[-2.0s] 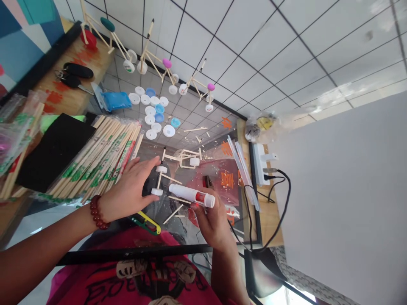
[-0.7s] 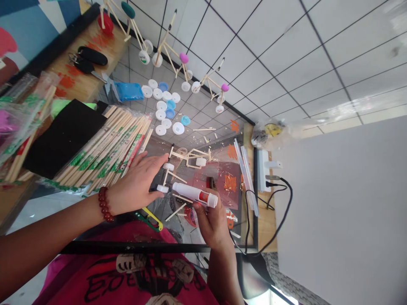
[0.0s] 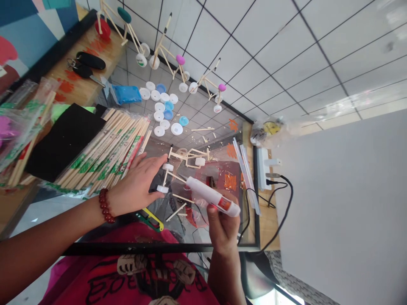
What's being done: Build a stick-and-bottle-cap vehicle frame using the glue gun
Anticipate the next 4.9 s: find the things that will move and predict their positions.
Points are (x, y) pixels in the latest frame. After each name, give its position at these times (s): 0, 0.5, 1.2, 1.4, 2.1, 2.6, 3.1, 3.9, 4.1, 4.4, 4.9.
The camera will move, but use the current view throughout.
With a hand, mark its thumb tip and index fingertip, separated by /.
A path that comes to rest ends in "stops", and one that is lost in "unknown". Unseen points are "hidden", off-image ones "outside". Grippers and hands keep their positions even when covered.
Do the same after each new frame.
white hot glue gun: (213, 197) (254, 179) (242, 177) stops
short wooden stick: (183, 198) (183, 198) (184, 197) (182, 198) (178, 187) stops
right hand: (210, 206)/(212, 195) (244, 184)/(251, 181) (197, 202)/(197, 199) (186, 200)/(186, 199) (187, 187)/(181, 189) (182, 187)/(178, 188) (182, 186)/(177, 188) (179, 186)/(176, 187) (178, 187)/(176, 183) (184, 187)/(182, 182) (197, 187)/(193, 179)

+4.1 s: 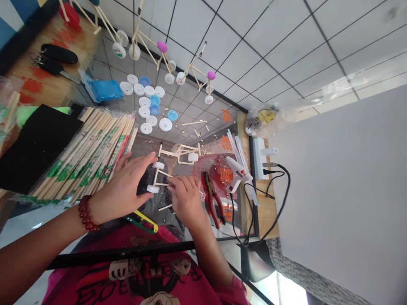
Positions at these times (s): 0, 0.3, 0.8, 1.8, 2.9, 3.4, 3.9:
left hand: (152, 188)/(159, 154) (150, 187)/(159, 153) (149, 185)/(160, 153) (149, 187)/(161, 154) (149, 185)/(159, 155) (149, 185)/(155, 150) (144, 187)/(139, 144)
right hand: (171, 186)/(168, 182) (176, 186)/(174, 180) (191, 184)/(186, 176) (181, 185)/(180, 181) (181, 182)/(178, 182) (193, 182)/(190, 180) (191, 182)/(189, 179)

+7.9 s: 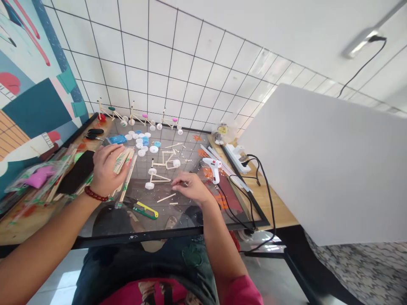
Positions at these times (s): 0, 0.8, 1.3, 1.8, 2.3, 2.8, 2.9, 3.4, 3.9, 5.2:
stick fork frame with one bottle-cap wheel: (166, 162) (166, 162) (166, 160) (166, 149) (164, 152) (169, 157) stops
left hand: (128, 161)/(125, 148) (129, 162)/(128, 150) (129, 164)/(133, 153) (151, 153)/(144, 133) (162, 144)/(161, 145) (160, 150)/(155, 130) (161, 151)/(164, 137) (166, 149)/(166, 156) (171, 150)/(170, 155) (175, 151)/(173, 125)
right hand: (172, 186)/(171, 186) (179, 173)/(178, 168) (167, 154)/(169, 150) (166, 147)/(171, 150) (167, 158)/(169, 153) (171, 159)/(169, 161) (170, 159)/(168, 162) (169, 157)/(166, 158) (170, 157)/(170, 156) (171, 161)/(171, 160)

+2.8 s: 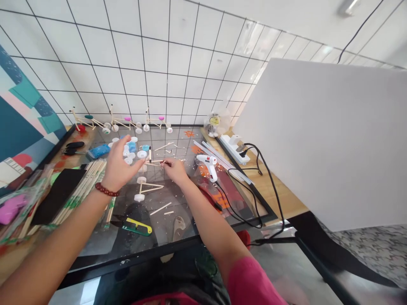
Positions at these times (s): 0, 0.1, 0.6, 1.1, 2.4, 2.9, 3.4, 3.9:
left hand: (145, 158)/(135, 137) (143, 161)/(143, 145) (152, 156)/(153, 163) (158, 156)/(158, 161) (159, 158)/(152, 129) (153, 161)/(150, 151) (156, 161)/(154, 157) (157, 161)/(155, 159)

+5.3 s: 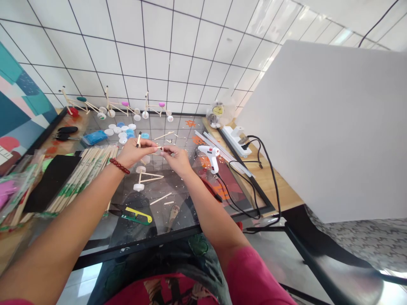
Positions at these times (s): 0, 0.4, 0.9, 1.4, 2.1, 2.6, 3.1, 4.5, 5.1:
stick fork frame with one bottle-cap wheel: (153, 149) (154, 150) (154, 151) (153, 148) (149, 151) (153, 152) (157, 146) (162, 159) (164, 158)
left hand: (158, 149)/(156, 148) (160, 150)/(157, 149) (160, 150)/(158, 149) (148, 153)/(150, 132) (154, 146)/(155, 140) (158, 148)/(158, 142) (157, 134)/(153, 134) (163, 153)/(164, 150) (165, 154)/(165, 153)
right hand: (161, 153)/(158, 151) (161, 153)/(156, 152) (161, 153)/(157, 153) (161, 151)/(159, 151) (167, 144)/(165, 140) (159, 149)/(159, 139) (164, 146)/(163, 147) (189, 159)/(184, 160) (216, 162)/(219, 158)

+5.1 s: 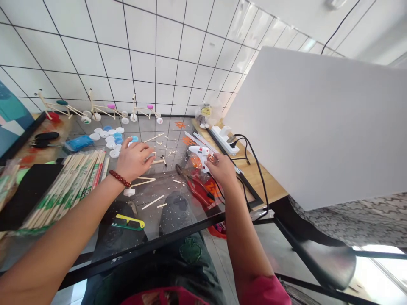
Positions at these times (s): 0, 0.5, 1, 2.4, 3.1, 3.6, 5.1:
white hot glue gun: (200, 153) (201, 151) (178, 157) (176, 159) (176, 159) (177, 158) (190, 152)
left hand: (156, 157)/(155, 156) (154, 156)/(154, 153) (154, 157)/(153, 153) (153, 157)/(152, 154) (153, 157)/(153, 156) (153, 157)/(153, 156) (154, 158)/(152, 144)
right hand: (206, 162)/(209, 158) (198, 157)/(198, 150) (178, 165)/(177, 156) (176, 167)/(175, 157) (174, 167)/(174, 157) (175, 166)/(175, 155) (186, 159)/(185, 155)

